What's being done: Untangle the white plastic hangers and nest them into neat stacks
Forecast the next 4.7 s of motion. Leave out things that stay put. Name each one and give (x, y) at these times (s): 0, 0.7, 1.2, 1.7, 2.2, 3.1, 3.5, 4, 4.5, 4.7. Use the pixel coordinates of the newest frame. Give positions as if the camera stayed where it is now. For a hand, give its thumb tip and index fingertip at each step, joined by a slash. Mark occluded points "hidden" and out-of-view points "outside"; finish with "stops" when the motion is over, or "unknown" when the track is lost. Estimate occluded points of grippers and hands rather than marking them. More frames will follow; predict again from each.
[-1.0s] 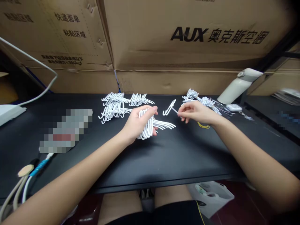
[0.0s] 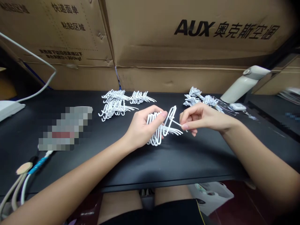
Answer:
small white plastic hanger: (170, 120) (162, 124) (163, 128) (164, 128) (165, 127) (165, 126) (167, 125) (167, 126) (164, 129) (164, 133)
left hand: (169, 114)/(166, 119) (168, 112)/(166, 112) (169, 114)/(165, 117) (168, 114)/(167, 120) (167, 114)/(166, 120) (167, 111)/(166, 118) (165, 112)/(163, 118) (165, 112)/(164, 117) (169, 116)/(167, 115) (172, 117)/(169, 117)
right hand: (184, 129)/(184, 128) (177, 128)/(176, 130) (168, 126)/(173, 137) (169, 128)/(173, 142) (171, 128)/(173, 143) (169, 124)/(172, 131) (172, 124)/(175, 131) (171, 124)/(175, 133) (170, 129)/(169, 133) (169, 134)/(166, 136)

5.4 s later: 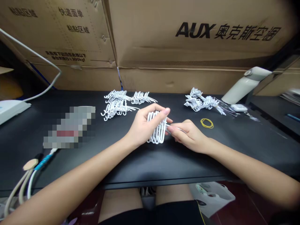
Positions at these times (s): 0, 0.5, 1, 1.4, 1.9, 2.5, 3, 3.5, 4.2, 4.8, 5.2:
bunch of nested white hangers: (157, 127) (148, 118) (146, 116) (149, 120) (152, 122) (152, 122) (152, 123) (151, 122) (150, 122) (154, 124) (153, 123)
small white plastic hanger: hidden hidden (156, 126) (171, 102) (166, 110) (163, 117) (164, 117) (159, 124) (163, 118) (159, 124) hidden
left hand: (171, 111)/(168, 115) (160, 103)/(158, 106) (153, 102)/(153, 104) (160, 107)/(157, 110) (164, 111)/(160, 112) (164, 110)/(161, 113) (163, 110)/(162, 115) unknown
right hand: (169, 129)/(174, 142) (179, 117)/(174, 129) (167, 129)/(161, 125) (177, 109)/(177, 110) (174, 117)/(172, 117) (174, 122)/(171, 123) (174, 122)/(172, 123) (171, 127)/(168, 129) (174, 123)/(171, 124) (172, 126)/(169, 128) (169, 127)/(167, 128)

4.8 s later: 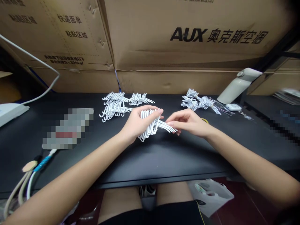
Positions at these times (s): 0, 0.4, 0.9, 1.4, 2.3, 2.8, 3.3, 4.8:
bunch of nested white hangers: (150, 124) (150, 123) (144, 117) (140, 115) (145, 120) (147, 121) (148, 122) (152, 125)
small white plastic hanger: (142, 137) (142, 137) (142, 137) (156, 124) (160, 112) (156, 118) (154, 123) hidden
left hand: (164, 112)/(161, 111) (165, 111)/(161, 110) (154, 104)/(154, 107) (146, 103)/(146, 105) (156, 109)/(155, 112) (156, 109)/(155, 111) (155, 109)/(154, 113) (160, 116)/(158, 114)
right hand: (168, 126)/(166, 128) (166, 126)/(164, 128) (169, 117)/(163, 121) (165, 126)/(165, 127) (169, 120)/(169, 120) (168, 124)/(166, 124) (168, 122)/(165, 123) (162, 128)/(161, 130)

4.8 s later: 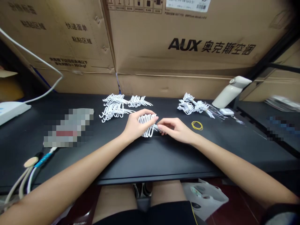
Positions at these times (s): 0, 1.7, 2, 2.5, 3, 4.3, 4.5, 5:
bunch of nested white hangers: (149, 126) (148, 122) (150, 120) (151, 121) (149, 119) (146, 118) (144, 117) (147, 118)
yellow rubber band: (197, 126) (197, 126) (197, 126) (197, 126) (197, 126) (199, 116) (199, 108) (174, 113)
left hand: (157, 118)/(155, 116) (157, 113)/(155, 111) (154, 113)/(156, 113) (161, 122)/(157, 124) (161, 121)/(159, 116) (155, 116)/(157, 111) (152, 113)/(154, 110) (156, 116)/(157, 111)
right hand: (158, 129)/(157, 131) (152, 127)/(153, 128) (156, 124)/(156, 125) (159, 126)/(158, 124) (161, 125)/(155, 121) (201, 114)/(202, 114) (200, 103)/(202, 104) (170, 122)/(167, 106)

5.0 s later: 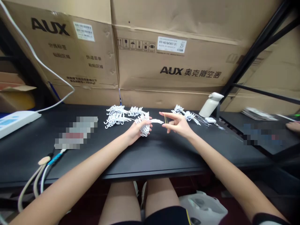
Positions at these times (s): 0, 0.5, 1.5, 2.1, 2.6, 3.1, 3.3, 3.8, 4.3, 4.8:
bunch of nested white hangers: (145, 124) (145, 123) (148, 130) (148, 130) (147, 132) (146, 130) (143, 126) (148, 131) (150, 135) (151, 134)
yellow rubber band: (165, 119) (151, 122) hidden hidden hidden hidden hidden hidden hidden hidden
left hand: (152, 122)/(152, 119) (153, 121)/(153, 118) (154, 121)/(154, 121) (153, 126)/(156, 122) (154, 125)/(156, 125) (150, 122)/(154, 124) (145, 119)/(149, 120) (151, 122)/(155, 123) (154, 126)/(156, 126) (154, 126)/(152, 130)
right hand: (163, 126)/(161, 114) (149, 129)/(152, 125) (153, 129)/(154, 127) (153, 129)/(155, 129) (154, 132)/(157, 126) (156, 122)/(155, 120) (158, 120)/(155, 118) (153, 124)/(153, 122) (154, 123)/(153, 124) (155, 124)/(154, 126)

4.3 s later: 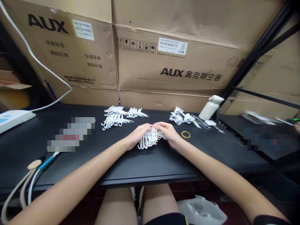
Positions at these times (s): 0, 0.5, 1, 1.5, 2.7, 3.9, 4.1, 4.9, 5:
bunch of nested white hangers: (150, 137) (150, 137) (149, 140) (150, 141) (148, 138) (144, 132) (145, 133) (140, 130) (141, 130)
yellow rubber band: hidden hidden hidden hidden hidden hidden (156, 126) (163, 124) (164, 124)
left hand: (154, 129)/(156, 129) (153, 129)/(152, 132) (151, 130)/(151, 134) (152, 130)/(152, 134) (157, 132)/(156, 132) (152, 125)/(151, 123) (153, 126)/(151, 124) (148, 121)/(147, 122) (148, 120)/(146, 121)
right hand: (154, 126)/(153, 127) (155, 126)/(154, 128) (153, 129)/(152, 132) (152, 132)/(154, 136) (154, 128)/(153, 129) (151, 136)/(150, 129) (152, 134)/(151, 133) (161, 126)/(165, 124) (163, 123)/(165, 122)

